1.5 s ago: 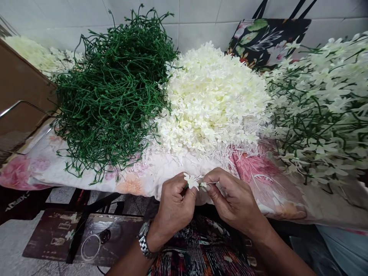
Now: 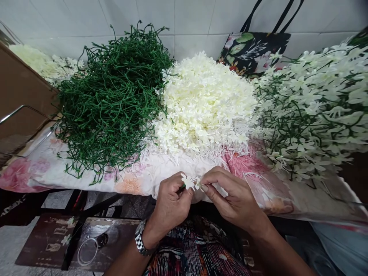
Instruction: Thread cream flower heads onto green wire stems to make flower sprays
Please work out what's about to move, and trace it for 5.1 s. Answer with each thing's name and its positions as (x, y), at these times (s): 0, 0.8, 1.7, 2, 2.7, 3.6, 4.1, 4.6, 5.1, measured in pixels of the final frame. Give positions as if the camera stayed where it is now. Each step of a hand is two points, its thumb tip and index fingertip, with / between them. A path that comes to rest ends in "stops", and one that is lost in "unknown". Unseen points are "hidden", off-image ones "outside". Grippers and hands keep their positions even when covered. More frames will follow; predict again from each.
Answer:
green stem with cream flowers: (189, 182) (187, 180) (189, 184) (190, 183) (191, 183) (194, 182) outside hidden hidden
left hand: (188, 185)/(191, 197) (187, 182)/(187, 196) (191, 187)/(191, 198) (190, 187)/(189, 198) (189, 185)/(184, 196) (191, 183)/(195, 194) unknown
right hand: (206, 184)/(202, 187) (203, 186)/(199, 185) (208, 191)/(202, 191) (208, 189)/(200, 190) (207, 186)/(201, 191) (210, 190)/(202, 182) outside (317, 129)/(304, 124) (237, 142)/(229, 148)

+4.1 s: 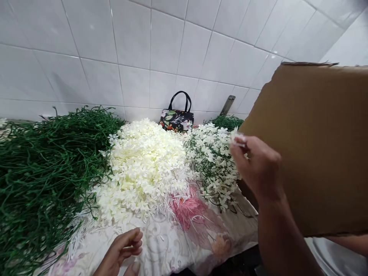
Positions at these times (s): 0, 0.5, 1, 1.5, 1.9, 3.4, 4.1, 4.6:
right hand: (231, 146)/(229, 148) (208, 183)/(201, 181) (177, 197)/(173, 203) (171, 207)/(170, 215) (176, 205)/(173, 212) (169, 209)/(164, 208) (169, 209)/(163, 209) (168, 215)/(165, 217)

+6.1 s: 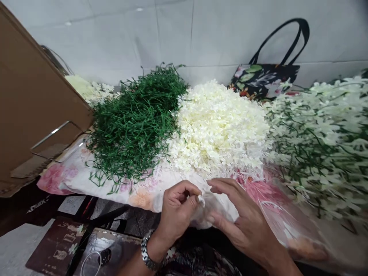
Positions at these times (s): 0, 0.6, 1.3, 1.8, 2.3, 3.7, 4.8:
cream flower head: (201, 198) (200, 200) hidden hidden (217, 196) (215, 205) (207, 199)
green wire stem: hidden hidden hidden hidden (126, 182) (200, 203) (202, 200)
left hand: (202, 196)/(201, 200) (194, 198)/(201, 200) (182, 197)/(193, 190) (128, 165)/(132, 165) (120, 176)/(118, 175) (203, 202)/(203, 204) (198, 199)/(206, 206)
right hand: (211, 204)/(208, 188) (204, 203)/(202, 201) unknown

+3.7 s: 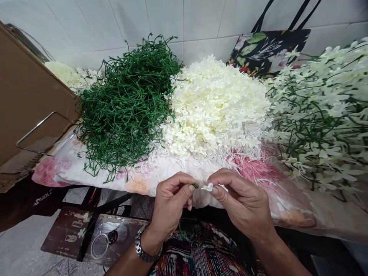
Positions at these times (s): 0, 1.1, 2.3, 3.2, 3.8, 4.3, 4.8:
cream flower head: (209, 187) (202, 183) (201, 182) (200, 183) (202, 187) (204, 183) (201, 181)
right hand: (209, 185)/(209, 189) (206, 181)/(204, 187) (206, 187)/(203, 175) (205, 182)/(203, 187) (210, 185)/(205, 188) (211, 183)/(208, 186) (209, 183)/(206, 183)

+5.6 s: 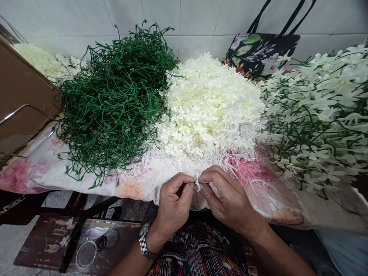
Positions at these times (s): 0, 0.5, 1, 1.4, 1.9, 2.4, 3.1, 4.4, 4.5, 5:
cream flower head: (197, 185) (192, 185) (195, 188) (195, 187) (193, 185) (162, 200) (186, 154) (205, 175) (209, 178) (208, 178)
green wire stem: (193, 184) (189, 184) (190, 187) (190, 186) (189, 186) (185, 198) (181, 160) (198, 178) (201, 181) (201, 181)
cream flower head: hidden hidden hidden hidden hidden hidden hidden (218, 177) (220, 182) (222, 185)
left hand: (190, 184)/(194, 192) (188, 183)/(191, 193) (187, 186)/(191, 192) (189, 185)/(193, 193) (186, 183)/(189, 188) (187, 200)/(183, 196) (191, 160)/(195, 157) (217, 178)/(220, 184) (219, 180)/(225, 184) (222, 183)/(227, 187)
right hand: (204, 183)/(200, 187) (199, 182)/(195, 187) (203, 188)/(201, 191) (202, 185)/(199, 192) (203, 185)/(200, 184) (209, 196)/(197, 197) (233, 167)/(232, 170) (231, 174)/(224, 180) (231, 176)/(225, 181) (234, 177)/(229, 182)

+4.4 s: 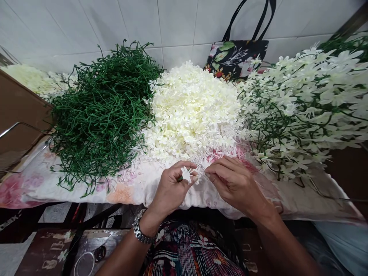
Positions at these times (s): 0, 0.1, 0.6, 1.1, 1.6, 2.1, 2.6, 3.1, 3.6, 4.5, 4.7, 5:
cream flower head: (186, 175) (190, 178) (190, 178) (190, 174) (167, 175) (168, 182) (170, 186) (159, 180) (156, 183) (155, 186) (158, 189) (161, 190)
green wire stem: (180, 179) (183, 181) (184, 180) (185, 178) (177, 175) (178, 180) (179, 181) (170, 177) (167, 179) (167, 183) (169, 184) (175, 184)
cream flower head: (198, 176) (200, 180) (202, 182) (202, 177) (193, 180) (193, 183) (192, 184) (184, 180) (183, 182) (182, 183) (186, 187) (190, 185)
left hand: (197, 177)/(199, 182) (199, 179)/(204, 182) (202, 181)/(206, 184) (203, 175)/(205, 178) (195, 177)/(192, 175) (191, 183)/(193, 179) (192, 182)/(191, 183) (187, 180)/(181, 180) (182, 181)/(179, 179) (181, 183)/(179, 184) (180, 184)/(182, 184) (179, 184)/(186, 185)
right hand: (211, 172)/(206, 178) (211, 173)/(206, 179) (212, 174)/(209, 180) (219, 167)/(216, 169) (208, 183)/(201, 187) (203, 183)/(198, 190) (201, 184)/(198, 190) (197, 184)/(190, 186) (193, 186)/(185, 189) (186, 194)/(184, 179) (190, 185)/(185, 186) (196, 182)/(196, 188)

